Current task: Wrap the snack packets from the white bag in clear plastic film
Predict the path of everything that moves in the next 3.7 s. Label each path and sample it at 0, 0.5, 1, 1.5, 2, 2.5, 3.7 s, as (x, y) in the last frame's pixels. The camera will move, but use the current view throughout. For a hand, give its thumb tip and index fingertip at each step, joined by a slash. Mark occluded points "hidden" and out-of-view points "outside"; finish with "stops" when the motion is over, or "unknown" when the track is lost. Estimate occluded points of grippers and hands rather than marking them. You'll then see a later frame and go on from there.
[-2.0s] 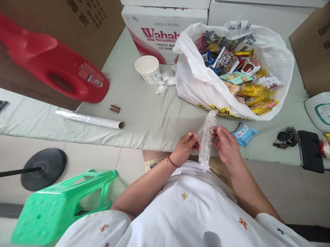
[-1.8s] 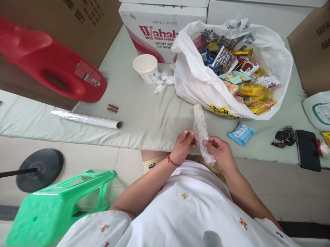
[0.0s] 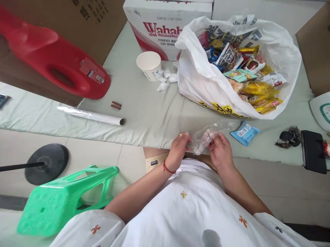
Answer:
clear plastic film sheet: (205, 139) (208, 143) (204, 140) (197, 146) (198, 145) (197, 143) (201, 139)
left hand: (189, 131)/(191, 141) (205, 124)/(201, 131) (183, 122)/(180, 130) (177, 129)/(176, 135) (178, 130)/(177, 135) (180, 137)/(181, 137) (173, 120)/(171, 130)
right hand: (212, 132)/(211, 135) (214, 133)/(214, 138) (234, 132)/(231, 137) (229, 136)/(228, 138) (222, 137)/(221, 138) (202, 135)/(202, 137) (215, 123)/(214, 126)

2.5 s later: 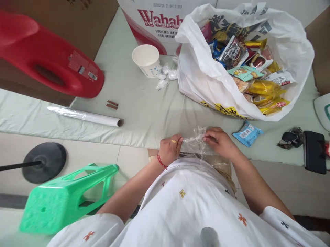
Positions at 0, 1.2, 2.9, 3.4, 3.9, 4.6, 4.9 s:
clear plastic film sheet: (199, 145) (204, 142) (205, 129) (196, 138) (191, 141) (199, 132) (194, 130)
left hand: (181, 140)/(182, 139) (174, 122)/(172, 132) (172, 104)/(173, 111) (166, 136)/(171, 136) (176, 136)/(180, 132) (183, 129)/(180, 116) (182, 130)/(180, 117)
right hand: (204, 137)/(204, 139) (218, 126)/(216, 128) (184, 147)/(182, 149) (176, 150)/(176, 150) (197, 143)/(196, 136) (220, 105)/(221, 102) (207, 145)/(209, 130)

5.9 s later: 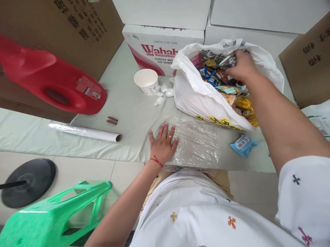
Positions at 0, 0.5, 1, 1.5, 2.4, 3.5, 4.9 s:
dark brown and white snack packet: (228, 61) (187, 143) stops
yellow snack bar packet: hidden hidden hidden (214, 99) (186, 129) stops
right hand: (224, 70)/(237, 57) (189, 155)/(178, 142) (226, 72)/(233, 71) (216, 112)/(213, 103) (222, 80)/(217, 80) (213, 72)/(220, 73) (192, 139)/(189, 131)

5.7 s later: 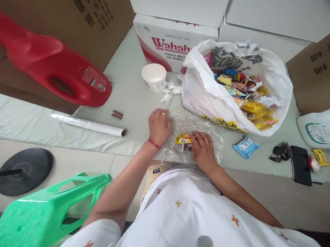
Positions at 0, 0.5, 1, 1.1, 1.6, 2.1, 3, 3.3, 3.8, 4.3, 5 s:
clear plastic film sheet: (194, 137) (188, 144) (194, 148) (195, 149) (198, 149) (194, 147) (186, 139) (185, 137) (184, 137) (197, 139) (190, 135)
dark brown and white snack packet: (188, 147) (188, 147) (193, 147) (196, 147) (197, 149) (194, 148) (187, 145) (185, 143) (185, 144) hidden hidden
yellow snack bar packet: (187, 136) (187, 136) (193, 137) (193, 136) (194, 137) (195, 139) (186, 133) (187, 132) (186, 132) (199, 135) (182, 133)
yellow snack bar packet: (186, 141) (186, 139) (192, 140) (192, 140) (193, 141) (194, 142) (186, 139) (186, 137) (185, 138) (197, 141) hidden
left hand: (171, 118)/(171, 112) (192, 125)/(189, 127) (186, 152)/(188, 153) (185, 152)/(188, 154) (182, 155)/(193, 152) (181, 155)/(197, 146) (175, 143)/(176, 145) (170, 129)/(169, 129) (172, 135)/(169, 137) (193, 137)/(192, 135) (189, 139)/(190, 139)
right hand: (192, 144)/(189, 135) (193, 143)/(191, 137) (202, 152)/(197, 143) (208, 154)/(203, 144) (215, 166)/(211, 160) (205, 155)/(200, 153) (198, 134)/(196, 134) (197, 135)/(196, 135) (196, 135)/(195, 135) (206, 130)/(205, 129) (193, 136)/(191, 136)

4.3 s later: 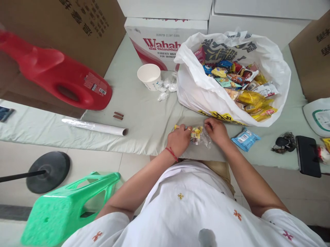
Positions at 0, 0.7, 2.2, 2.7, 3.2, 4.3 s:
clear plastic film sheet: (196, 134) (187, 131) (196, 143) (306, 127) hidden hidden
dark brown and white snack packet: hidden hidden (196, 140) (305, 125) hidden hidden
yellow snack bar packet: (196, 130) (178, 129) (204, 143) (316, 128) hidden hidden
yellow snack bar packet: (195, 137) hidden (189, 155) (301, 140) hidden hidden
left hand: (190, 133)/(189, 131) (186, 134)/(188, 135) (189, 137)/(196, 145) (187, 143)/(184, 144) (168, 138)/(169, 138) (175, 117)/(171, 121)
right hand: (203, 125)/(202, 124) (189, 131)/(188, 131) (198, 144)/(196, 138) (300, 118)/(321, 125) outside/(329, 90) (196, 138)/(195, 129)

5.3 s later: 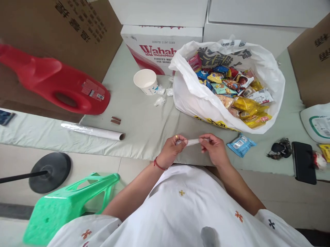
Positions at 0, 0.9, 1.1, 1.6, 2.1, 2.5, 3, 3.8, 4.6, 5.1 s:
folded strip of clear plastic film: (192, 142) (188, 144) (180, 150) (188, 150) (188, 151) (185, 151) (157, 157) hidden hidden hidden
folded wad of clear plastic film: (161, 91) (161, 91) (161, 91) (161, 91) (161, 91) (161, 91) (161, 91) hidden (195, 145) (195, 150)
left hand: (190, 141)/(186, 143) (176, 146)/(171, 149) (178, 142)/(177, 145) (188, 145)/(182, 147) (187, 145)/(187, 144) (191, 147)/(187, 148) (160, 143)/(159, 150) (168, 86)/(163, 89) (191, 134)/(188, 138) (190, 155)/(184, 151)
right hand: (199, 139)/(200, 137) (205, 139)/(203, 135) (184, 151)/(183, 153) (187, 144)/(188, 147) (190, 144)/(192, 148) (192, 142)/(192, 145) (189, 145)/(190, 148) (218, 149)/(217, 150) (249, 200)/(249, 187) (198, 141)/(198, 141)

